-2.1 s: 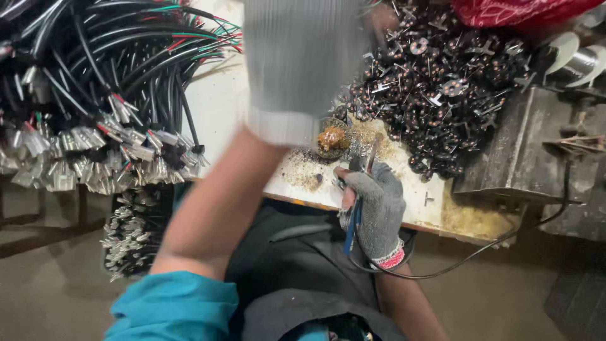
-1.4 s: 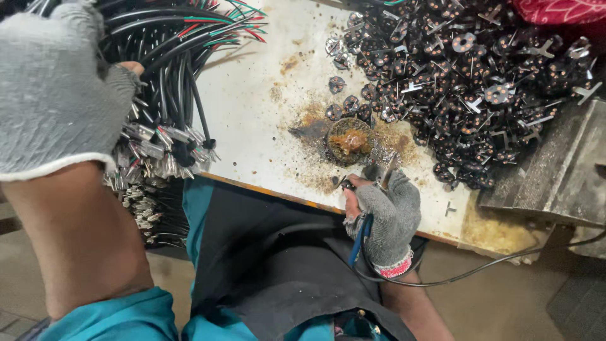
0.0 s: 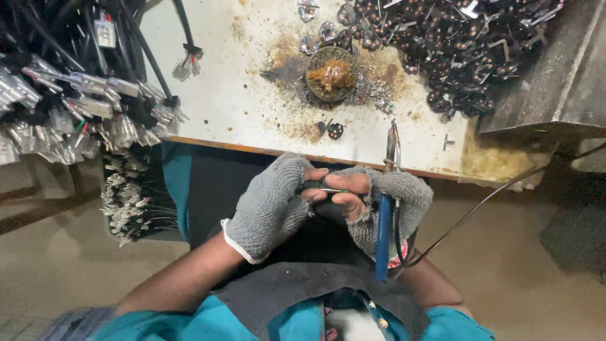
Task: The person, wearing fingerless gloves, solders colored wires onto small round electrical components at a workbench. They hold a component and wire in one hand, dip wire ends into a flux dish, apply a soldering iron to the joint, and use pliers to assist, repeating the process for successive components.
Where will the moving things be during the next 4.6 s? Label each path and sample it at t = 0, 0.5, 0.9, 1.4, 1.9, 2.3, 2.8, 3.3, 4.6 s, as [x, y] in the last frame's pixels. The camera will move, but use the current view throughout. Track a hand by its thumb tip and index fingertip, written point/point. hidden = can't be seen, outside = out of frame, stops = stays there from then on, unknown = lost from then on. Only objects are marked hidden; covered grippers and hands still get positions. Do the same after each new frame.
blue-handled soldering iron: [387, 199] [384, 195] [395, 187] [389, 189] [394, 152] [376, 156] [390, 163] [381, 193] [376, 195]
black cable with colored wires: [312, 187] [300, 211] [275, 189] [276, 188] [274, 111] [279, 100] [262, 161] [269, 165] [269, 161]
left hand: [324, 196]/[318, 176] [314, 242]/[311, 220] [319, 193]/[315, 186] [324, 189]/[315, 183] [306, 114]/[292, 111] [312, 99]/[295, 95] [318, 152]/[309, 142] [319, 156]/[316, 144] [320, 157]/[316, 140]
right hand: [331, 189]/[333, 182] [334, 198]/[350, 182] [335, 189]/[339, 188] [336, 183]/[340, 183] [352, 133]/[365, 135] [342, 141]/[348, 129] [345, 176]/[353, 143] [355, 184]/[361, 169] [354, 184]/[354, 172]

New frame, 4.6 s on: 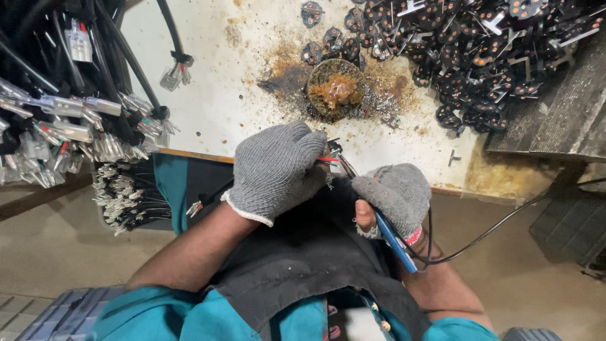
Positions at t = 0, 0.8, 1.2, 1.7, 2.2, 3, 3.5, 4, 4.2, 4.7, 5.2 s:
blue-handled soldering iron: [376, 210] [371, 209] [404, 183] [386, 170] [390, 180] [390, 176] [418, 188] [404, 167] [402, 167] [405, 177] [391, 185]
black cable with colored wires: [265, 172] [264, 173] [264, 171] [262, 169] [293, 172] [290, 172] [275, 167] [283, 104] [282, 102] [282, 101] [292, 186]
small round black component: [333, 148] [333, 148] [333, 147] [333, 144] [337, 144] [329, 144] [310, 123] [301, 60] [303, 61] [299, 60] [329, 166]
left hand: [320, 169]/[316, 152] [320, 163]/[316, 151] [323, 161]/[315, 148] [327, 166]/[317, 145] [325, 176]/[322, 165] [327, 176]/[323, 166] [313, 154]/[297, 153] [312, 106]/[299, 100] [312, 105]/[298, 97] [311, 104]/[298, 98] [319, 210]/[312, 198]
right hand: [354, 198]/[354, 186] [352, 199]/[353, 185] [382, 187]/[389, 156] [333, 166]/[384, 140] [340, 165]/[348, 166] [336, 172]/[349, 171] [362, 170]/[383, 166] [360, 145]/[373, 149] [359, 147]/[385, 145] [383, 192]/[380, 156] [334, 178]/[352, 154]

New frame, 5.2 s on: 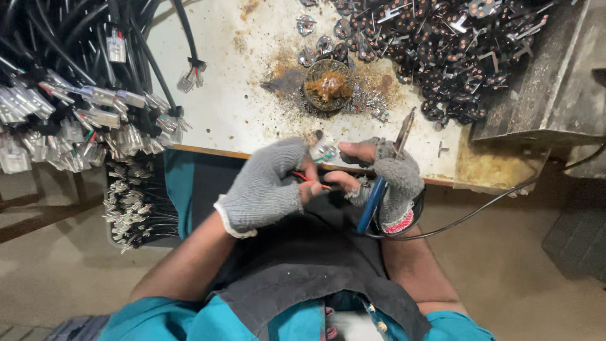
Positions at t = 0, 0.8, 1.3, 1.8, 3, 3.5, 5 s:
blue-handled soldering iron: [384, 175] [361, 170] [361, 169] [366, 199] [369, 206] [363, 213] [422, 169]
black cable with colored wires: [292, 175] [295, 165] [298, 163] [303, 157] stops
left hand: [317, 196]/[310, 188] [320, 165]/[310, 155] [318, 158]/[311, 147] [317, 157]/[312, 147] [316, 162]/[315, 145] [317, 162]/[318, 143] [320, 155]/[318, 140]
right hand: [331, 172]/[346, 148] [324, 165]/[332, 146] [327, 165]/[331, 144] [342, 191]/[346, 177] [348, 201]/[347, 187] [344, 206]/[340, 201] [402, 143]/[418, 141]

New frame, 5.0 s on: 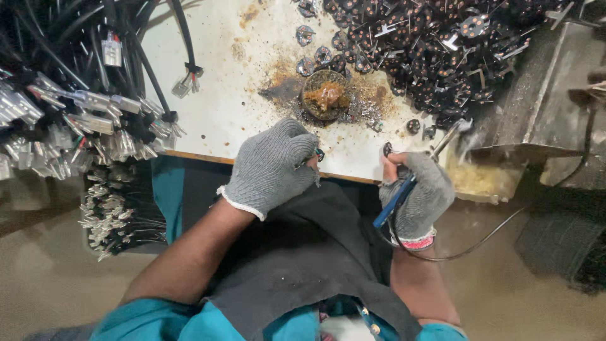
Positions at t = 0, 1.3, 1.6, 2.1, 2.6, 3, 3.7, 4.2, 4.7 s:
blue-handled soldering iron: [413, 178] [378, 155] [362, 155] [354, 176] [359, 170] [356, 171] [353, 172] [353, 170] [395, 212]
black cable with colored wires: [298, 166] [297, 168] [281, 170] [297, 162] [272, 162] outside hidden hidden hidden
black cable with colored wires: [183, 23] [183, 23] [183, 23] [183, 23] [183, 23] [183, 23] outside [120, 4] [284, 212]
small round black component: [319, 154] [318, 156] [318, 154] [324, 150] [344, 110] hidden hidden hidden hidden
small round black component: [387, 150] [347, 141] [338, 141] [339, 144] [337, 141] [336, 139] stops
left hand: [315, 163]/[313, 149] [312, 166]/[311, 154] [313, 162]/[310, 152] [301, 174]/[310, 153] [254, 175]/[244, 173] [308, 14]/outside [181, 29]/outside [134, 46]/outside [260, 246]/[290, 202]
right hand: [393, 153]/[409, 151] [358, 147]/[370, 135] [337, 145]/[345, 131] [330, 158]/[327, 157] [332, 150]/[341, 146] [330, 149]/[342, 144] [334, 152]/[338, 153] [333, 152]/[339, 149] [340, 202]/[343, 195]

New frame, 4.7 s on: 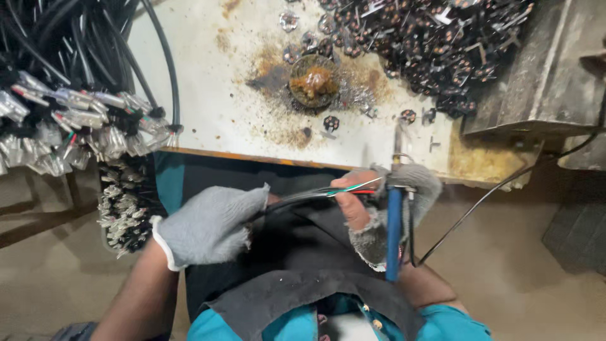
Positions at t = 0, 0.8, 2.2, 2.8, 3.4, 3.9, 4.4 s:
blue-handled soldering iron: [395, 201] [390, 204] [377, 194] [378, 192] [373, 190] [391, 181] [362, 153]
black cable with colored wires: [279, 204] [281, 193] [283, 190] [282, 190] [280, 188] [268, 174] [266, 100]
left hand: [257, 238]/[286, 194] [285, 169]/[291, 183] [309, 196]/[304, 187] [308, 201]/[302, 193] [302, 202]/[298, 193] [300, 164]/[284, 161] [299, 103]/[283, 96]
right hand: [337, 192]/[340, 184] [333, 194]/[337, 190] [325, 191]/[330, 185] [325, 193]/[331, 188] [324, 196]/[330, 191] [338, 167]/[355, 159] [338, 138]/[335, 122]

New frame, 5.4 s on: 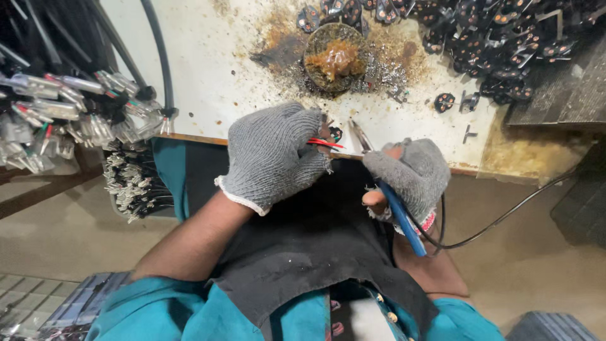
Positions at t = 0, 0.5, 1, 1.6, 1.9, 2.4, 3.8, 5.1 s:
blue-handled soldering iron: [386, 189] [378, 195] [374, 198] [378, 198] [374, 201] [383, 194] [393, 156] [409, 182]
black cable with colored wires: [303, 145] [308, 146] [311, 146] [313, 145] [313, 145] [313, 140] [315, 141] [299, 165]
small round black component: [334, 134] [335, 137] [335, 136] [335, 136] [335, 135] [336, 132] [335, 131] [324, 124]
left hand: [324, 153]/[320, 139] [324, 156]/[319, 136] [331, 154]/[317, 136] [334, 152]/[314, 138] [332, 153]/[314, 138] [325, 146]/[316, 133] [327, 153]/[318, 132] [290, 175]/[316, 142]
right hand: [354, 197]/[370, 161] [358, 185]/[358, 172] [354, 192]/[349, 179] [360, 186]/[361, 179] [357, 183]/[362, 193] [364, 185]/[367, 176] [340, 152]/[361, 138] [353, 178]/[368, 166]

